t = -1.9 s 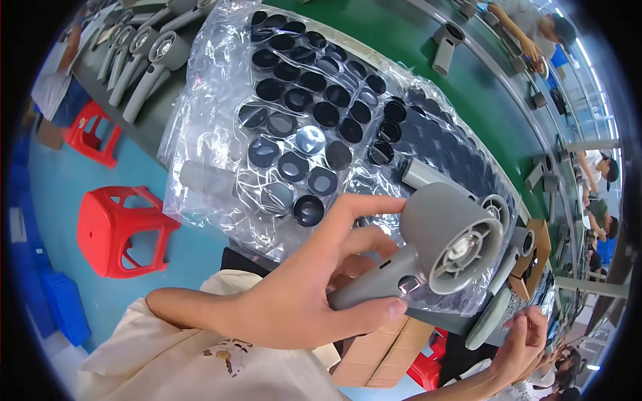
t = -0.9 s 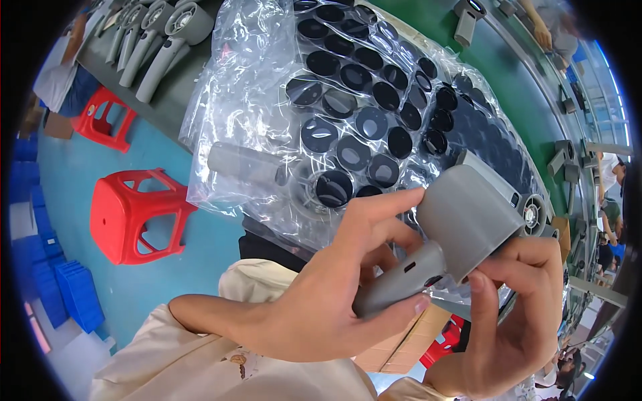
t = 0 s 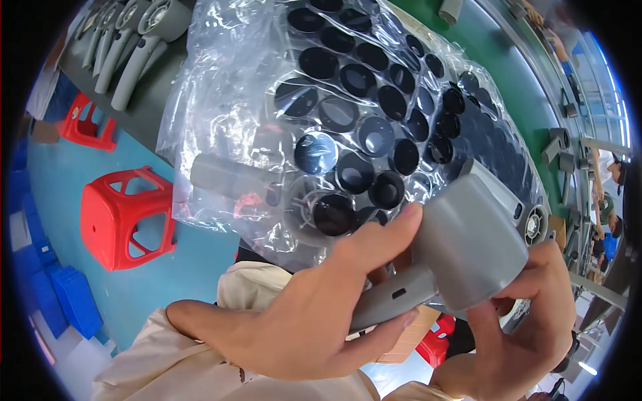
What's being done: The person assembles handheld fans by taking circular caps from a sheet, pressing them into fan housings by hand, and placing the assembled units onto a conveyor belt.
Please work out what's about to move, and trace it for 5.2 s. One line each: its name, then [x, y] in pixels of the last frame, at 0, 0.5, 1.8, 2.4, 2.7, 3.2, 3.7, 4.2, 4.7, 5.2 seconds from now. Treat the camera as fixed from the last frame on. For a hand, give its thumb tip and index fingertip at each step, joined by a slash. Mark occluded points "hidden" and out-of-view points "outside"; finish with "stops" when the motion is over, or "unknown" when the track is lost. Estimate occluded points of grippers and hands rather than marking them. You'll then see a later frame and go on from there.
gray handheld fan housing: [456, 253] [453, 331] [470, 282] [484, 293] [490, 301] [490, 286] [487, 285] [481, 284] [464, 271] [486, 276]
black circular cap: hidden hidden [533, 317] [510, 332] [512, 338] [511, 330] [511, 325] [508, 316] [505, 306] [501, 296]
left hand: [391, 308]/[398, 197] [402, 373]/[428, 281] [430, 333]/[436, 214] [425, 339]/[450, 233] [422, 343]/[453, 253] [419, 335]/[442, 243] [417, 334]/[434, 243] [409, 330]/[434, 253] [402, 322]/[424, 233] [431, 328]/[457, 214]
right hand: [478, 282]/[494, 282] [498, 175]/[505, 156] [493, 364]/[552, 308] [476, 358]/[530, 330] [479, 344]/[533, 329] [481, 332]/[533, 313] [481, 330]/[530, 311] [485, 313]/[530, 301] [465, 317]/[505, 294] [511, 332]/[538, 263]

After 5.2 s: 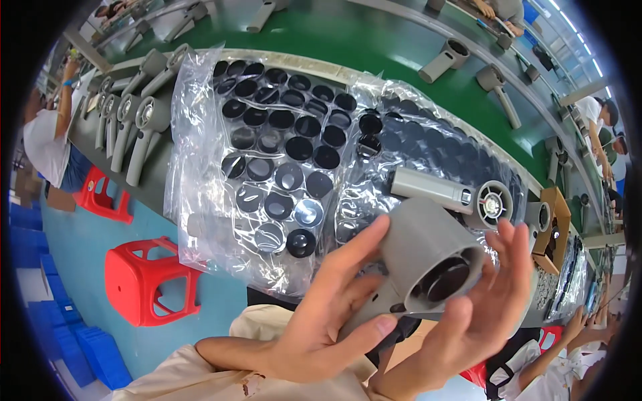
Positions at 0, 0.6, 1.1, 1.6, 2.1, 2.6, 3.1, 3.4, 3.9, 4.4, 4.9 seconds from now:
gray handheld fan housing: [419, 263] [448, 288] [445, 271] [443, 283] [432, 283] [430, 279] [452, 239] [431, 232] [494, 271] [475, 237] [446, 293]
black circular cap: [446, 280] [444, 323] [443, 293] [441, 304] [429, 303] [431, 288] [485, 286] [452, 308] [447, 303] [442, 297] [443, 339]
left hand: [381, 324]/[362, 214] [451, 351]/[466, 264] [444, 325]/[456, 247] [441, 326]/[452, 243] [431, 335]/[449, 254] [430, 302]/[442, 223] [403, 341]/[400, 315] [427, 303]/[426, 249] [451, 358]/[462, 253] [447, 300]/[447, 224] [375, 366]/[369, 306]
right hand: [442, 309]/[481, 233] [470, 332]/[485, 254] [464, 309]/[475, 242] [450, 320]/[475, 242] [453, 324]/[472, 243] [424, 302]/[472, 241] [477, 296]/[504, 246] [472, 321]/[495, 239] [467, 311]/[466, 256] [463, 298]/[476, 257] [446, 354]/[515, 270]

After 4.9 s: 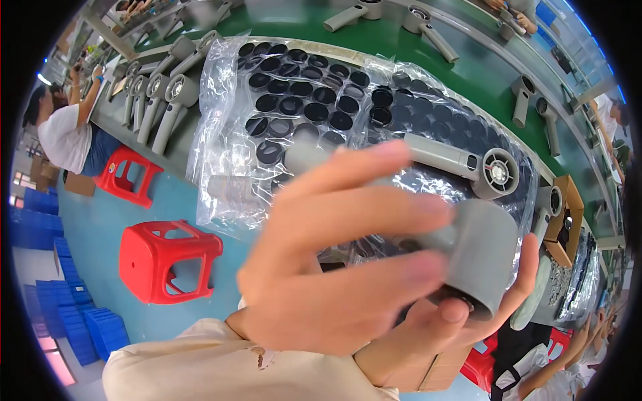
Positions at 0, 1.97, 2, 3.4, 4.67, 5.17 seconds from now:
gray handheld fan housing: [456, 246] [467, 253] [467, 257] [454, 283] [378, 17] [358, 6]
gray handheld fan housing: [427, 30] [427, 30] [427, 30] [427, 30] hidden [304, 14]
left hand: [377, 300]/[365, 179] [432, 289]/[464, 229] [431, 291]/[464, 232] [442, 332]/[482, 268] [375, 9]/[364, 12] [316, 4]/outside
right hand: [456, 301]/[527, 236] [518, 268]/[474, 201] [513, 279]/[474, 204] [476, 361]/[493, 271] [492, 347]/[499, 330] [549, 277]/[551, 278]

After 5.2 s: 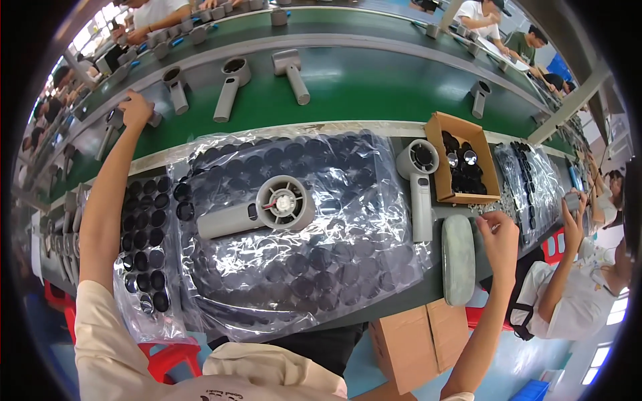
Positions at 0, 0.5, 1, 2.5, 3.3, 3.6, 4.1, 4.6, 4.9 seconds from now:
gray handheld fan housing: [148, 114] [102, 118] [112, 327] [133, 314] [137, 304] [132, 312] [128, 314] [144, 313] [142, 311]
left hand: [149, 104]/[132, 91] [105, 104]/[103, 104] [198, 339]/[146, 273] [213, 319]/[173, 299] [203, 331]/[158, 292] [206, 333]/[151, 297] [205, 329]/[154, 305] [216, 335]/[176, 301] [209, 333]/[169, 301]
right hand: [482, 219]/[486, 218] [477, 205]/[482, 208] [503, 218]/[504, 216] [217, 316]/[199, 315] [218, 336]/[195, 337] [233, 359]/[214, 363] [217, 370]/[207, 367] [208, 341]/[189, 336] [192, 330]/[165, 317]

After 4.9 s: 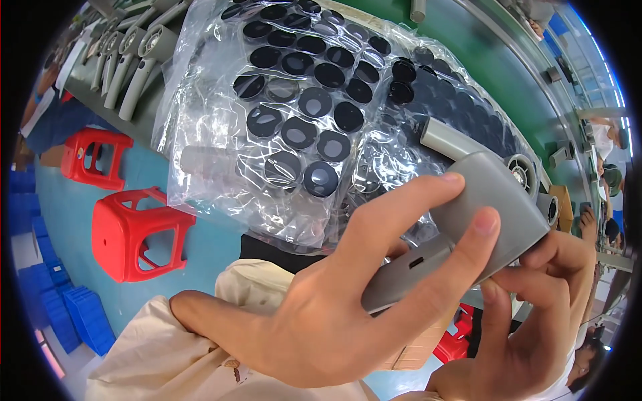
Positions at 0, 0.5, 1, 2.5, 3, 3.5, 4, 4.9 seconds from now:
gray handheld fan housing: [469, 227] [464, 218] [452, 213] [450, 215] [369, 238] [344, 143] [328, 147] [445, 227]
left hand: [405, 267]/[470, 221] [408, 242]/[472, 224] [400, 238]/[458, 219] [397, 242]/[449, 225] [338, 300]/[347, 200] [322, 237]/[311, 105] [311, 211]/[302, 94] [416, 319]/[392, 121]
right hand: [502, 279]/[530, 261] [483, 272]/[498, 250] [482, 260]/[497, 245] [460, 262]/[496, 253] [462, 207]/[480, 201] [413, 108]/[404, 79] [411, 117]/[404, 91] [474, 350]/[556, 280]

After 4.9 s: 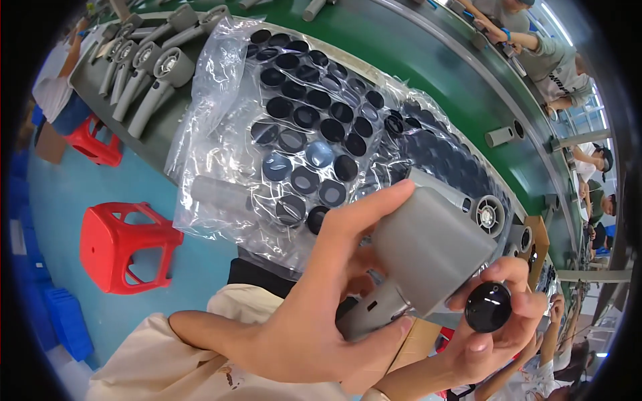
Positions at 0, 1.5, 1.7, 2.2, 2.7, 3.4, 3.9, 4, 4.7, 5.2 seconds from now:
gray handheld fan housing: [421, 259] [424, 265] [420, 262] [411, 250] [433, 235] [435, 297] [445, 327] [440, 341] [456, 365] [492, 342]
gray handheld fan housing: outside outside outside outside outside outside [474, 194] [496, 226] [503, 249] [531, 293]
black circular cap: [488, 307] hidden hidden hidden [452, 250] [437, 309] [449, 334] [442, 348] [460, 370] [487, 358]
left hand: [400, 330]/[387, 181] [399, 319]/[368, 190] [397, 319]/[367, 187] [393, 311]/[377, 186] [417, 283]/[406, 162] outside [432, 191]/[432, 163] [460, 240]/[459, 212] [461, 265]/[488, 250] [481, 365]/[499, 305]
right hand: [448, 350]/[512, 295] [443, 299]/[494, 263] [446, 290]/[479, 255] [440, 273]/[459, 238] [474, 264]/[457, 206] [467, 319]/[448, 283] [478, 343]/[464, 290] [471, 358]/[460, 306] [485, 380]/[474, 326] [503, 368]/[509, 312]

